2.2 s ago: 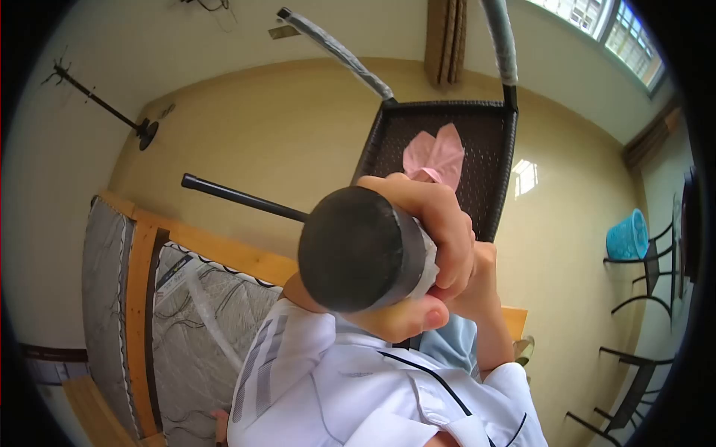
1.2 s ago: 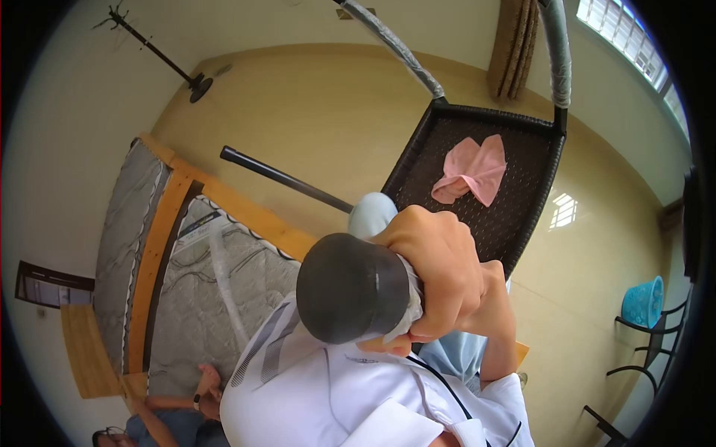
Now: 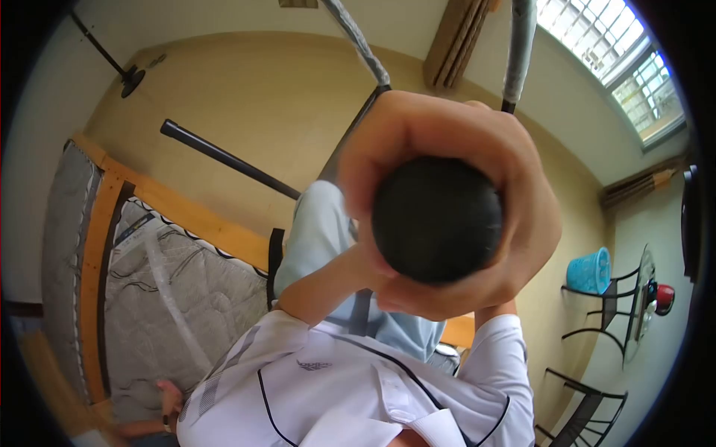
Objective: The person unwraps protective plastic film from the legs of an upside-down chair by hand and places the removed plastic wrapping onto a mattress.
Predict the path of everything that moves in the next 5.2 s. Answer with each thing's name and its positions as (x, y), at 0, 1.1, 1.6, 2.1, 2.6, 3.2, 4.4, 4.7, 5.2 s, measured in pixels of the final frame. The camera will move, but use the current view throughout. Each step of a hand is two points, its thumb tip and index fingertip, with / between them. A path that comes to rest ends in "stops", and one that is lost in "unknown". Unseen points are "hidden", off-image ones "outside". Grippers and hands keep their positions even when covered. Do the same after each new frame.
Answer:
black wicker chair with metal legs: (431, 196) (504, 133) (509, 127) (504, 136) (451, 145) (422, 177) (426, 204) (421, 202) (414, 206)
translucent plastic film: hidden (536, 235) (535, 223) (510, 209) (507, 204) (506, 222) (501, 238) (498, 231) (497, 233)
left hand: (339, 299)/(345, 188) (449, 238)/(452, 184) (447, 218)/(461, 160) (511, 217)/(507, 179) (531, 186)/(513, 154) (502, 139)/(519, 135) (484, 144)/(505, 144) (482, 137)/(505, 136) (492, 133)/(520, 154)
right hand: (399, 278)/(358, 177) (534, 251)/(491, 156) (529, 234)/(478, 140) (498, 226)/(481, 172) (497, 111)/(540, 65) (537, 113)/(573, 152) (570, 146)/(568, 191) (565, 131)/(560, 172) (565, 129)/(583, 159)

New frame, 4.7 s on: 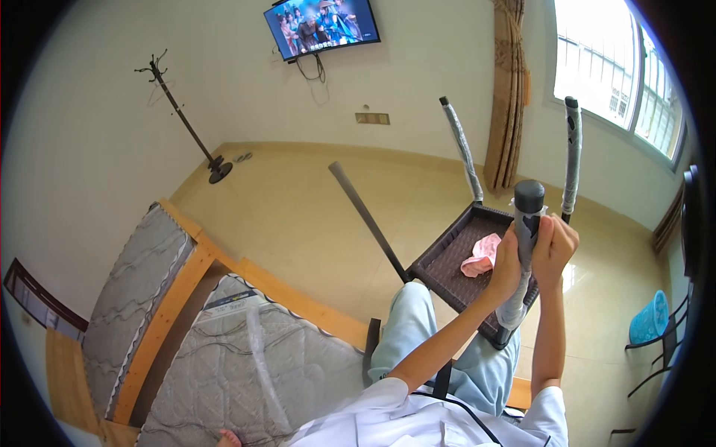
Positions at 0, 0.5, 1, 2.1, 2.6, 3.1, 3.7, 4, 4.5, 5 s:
black wicker chair with metal legs: (478, 268) (475, 271) (472, 270) (483, 265) (499, 248) (488, 252) (491, 263) (488, 272) (486, 273) (481, 271)
translucent plastic film: (520, 277) (520, 279) (516, 281) (521, 286) (527, 294) (518, 286) (523, 286) (527, 278) (525, 274) (521, 268)
left hand: (507, 228)/(524, 223) (513, 224)/(534, 232) (499, 242)/(520, 255) (522, 250)/(522, 236) (557, 243)/(537, 203) (545, 232)/(533, 214) (551, 235)/(536, 219) (546, 246)/(532, 224) (524, 264)/(509, 231) (494, 241)/(498, 235)
right hand: (542, 215)/(548, 236) (541, 214)/(556, 225) (548, 223)/(547, 237) (511, 234)/(517, 218) (510, 286)/(500, 236) (500, 326)/(501, 305) (502, 304)/(515, 284) (500, 284)/(521, 243) (499, 280)/(521, 244) (501, 275)/(521, 242)

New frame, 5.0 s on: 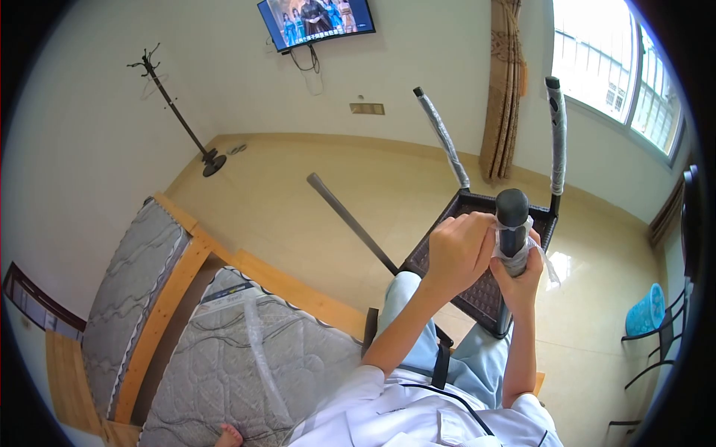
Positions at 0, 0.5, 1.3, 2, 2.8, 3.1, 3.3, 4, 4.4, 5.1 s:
black wicker chair with metal legs: (475, 257) (478, 256) (470, 255) (491, 264) (490, 259) (479, 257) (485, 258) (488, 257) (485, 258) (491, 260)
translucent plastic film: (515, 255) (522, 248) (522, 244) (516, 256) (521, 247) (528, 241) (539, 237) (528, 245) (516, 262) (509, 281)
left hand: (488, 228)/(491, 222) (490, 201)/(497, 201) (515, 209)/(496, 212) (491, 203)/(497, 214) (503, 204)/(499, 205) (522, 203)/(504, 203) (537, 196)/(517, 199) (538, 198)/(548, 158) (521, 220)/(547, 191) (491, 239)/(514, 234)
right hand: (495, 261)/(515, 230) (504, 251)/(520, 221) (503, 251)/(518, 224) (500, 257)/(517, 238) (507, 250)/(523, 227) (514, 241)/(529, 224) (525, 238)/(538, 224) (513, 250)/(529, 231) (496, 268)/(515, 245) (495, 293)/(512, 263)

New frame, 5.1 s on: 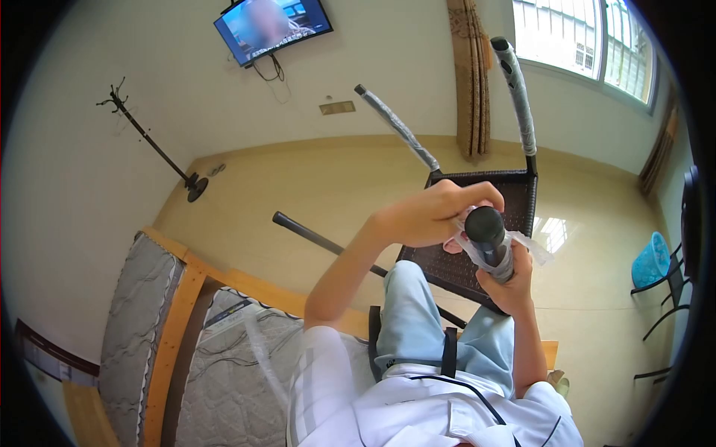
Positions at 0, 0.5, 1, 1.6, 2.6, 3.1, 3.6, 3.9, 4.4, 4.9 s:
black wicker chair with metal legs: (470, 240) (478, 232) (483, 229) (484, 231) (487, 212) (478, 209) (486, 199) (477, 206) (469, 231) (467, 231)
translucent plastic film: (493, 259) (502, 261) (506, 259) (506, 257) (495, 226) (513, 256) (521, 244) (511, 248) stops
left hand: (465, 219)/(488, 209) (491, 235)/(485, 216) (496, 190)/(468, 208) (479, 203)/(495, 217) (492, 219)/(479, 215) (495, 215)/(493, 223) (503, 231)/(498, 219) (504, 231)/(493, 211) stops
right hand: (481, 273)/(495, 239) (486, 279)/(502, 244) (487, 277)/(504, 242) (513, 275)/(519, 227) (491, 235)/(508, 211) (502, 239)/(512, 212) (504, 244)/(515, 212) (498, 231)/(513, 203) (503, 236)/(516, 199) (495, 284)/(500, 259)

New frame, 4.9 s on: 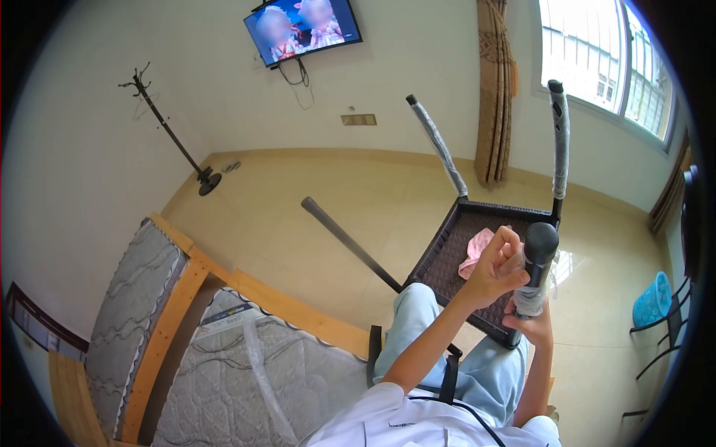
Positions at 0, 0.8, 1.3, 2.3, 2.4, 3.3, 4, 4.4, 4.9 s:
black wicker chair with metal legs: (487, 266) (488, 260) (495, 246) (498, 261) (498, 263) (496, 267) (485, 269) (481, 271) (498, 247)
translucent plastic film: (528, 293) (524, 296) (529, 310) (540, 305) (541, 302) (534, 304) (529, 300) (521, 303) (534, 294)
left hand: (529, 277)/(516, 247) (516, 234)/(515, 266) (517, 256)/(523, 284) (530, 268)/(530, 286) (532, 269)/(532, 269) (527, 295)/(527, 266) (515, 259)/(519, 252) (531, 295)/(499, 264) (534, 309)/(510, 289)
right hand: (506, 320)/(513, 296) (502, 314)/(513, 294) (509, 323)/(518, 305) (517, 317)/(529, 300) (517, 313)/(531, 295) (512, 316)/(525, 294) (509, 310)/(527, 293) (504, 311)/(520, 296) (515, 322)/(523, 309)

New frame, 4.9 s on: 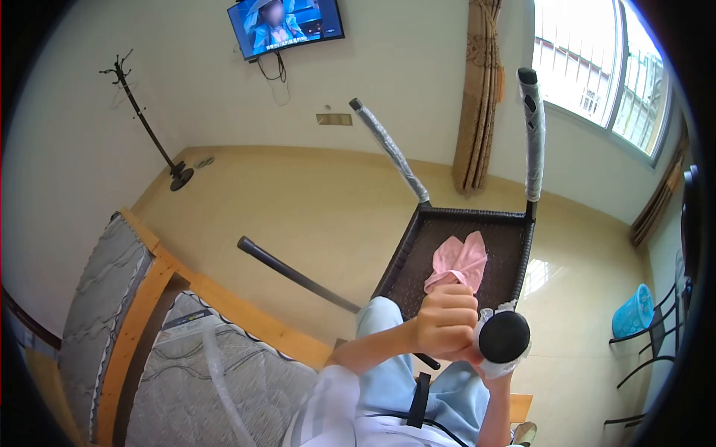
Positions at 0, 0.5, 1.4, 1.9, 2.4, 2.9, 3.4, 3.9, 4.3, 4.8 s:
black wicker chair with metal legs: (454, 277) (454, 273) (420, 309) (444, 289) (456, 283) (455, 305) (452, 309) (431, 347) (433, 342) (431, 341)
translucent plastic film: (487, 346) (486, 345) (454, 353) (480, 356) (491, 356) (480, 353) (452, 372) (405, 411) (408, 394) (415, 383)
left hand: (484, 367)/(459, 336) (474, 349)/(458, 335) (454, 307)/(476, 269) (474, 356)/(486, 306) (480, 354)/(467, 322) (475, 305)/(454, 294) (456, 399)/(409, 369) (435, 386)/(363, 325) (435, 376)/(368, 348) (425, 376)/(386, 336)
right hand: (473, 356)/(483, 341) (477, 353)/(484, 342) (448, 342)/(465, 328) (458, 355)/(480, 330) (470, 355)/(484, 339) (464, 354)/(477, 339) (442, 353)/(453, 337) (396, 376)/(410, 367) (392, 388)/(411, 375) (435, 379)/(433, 349)

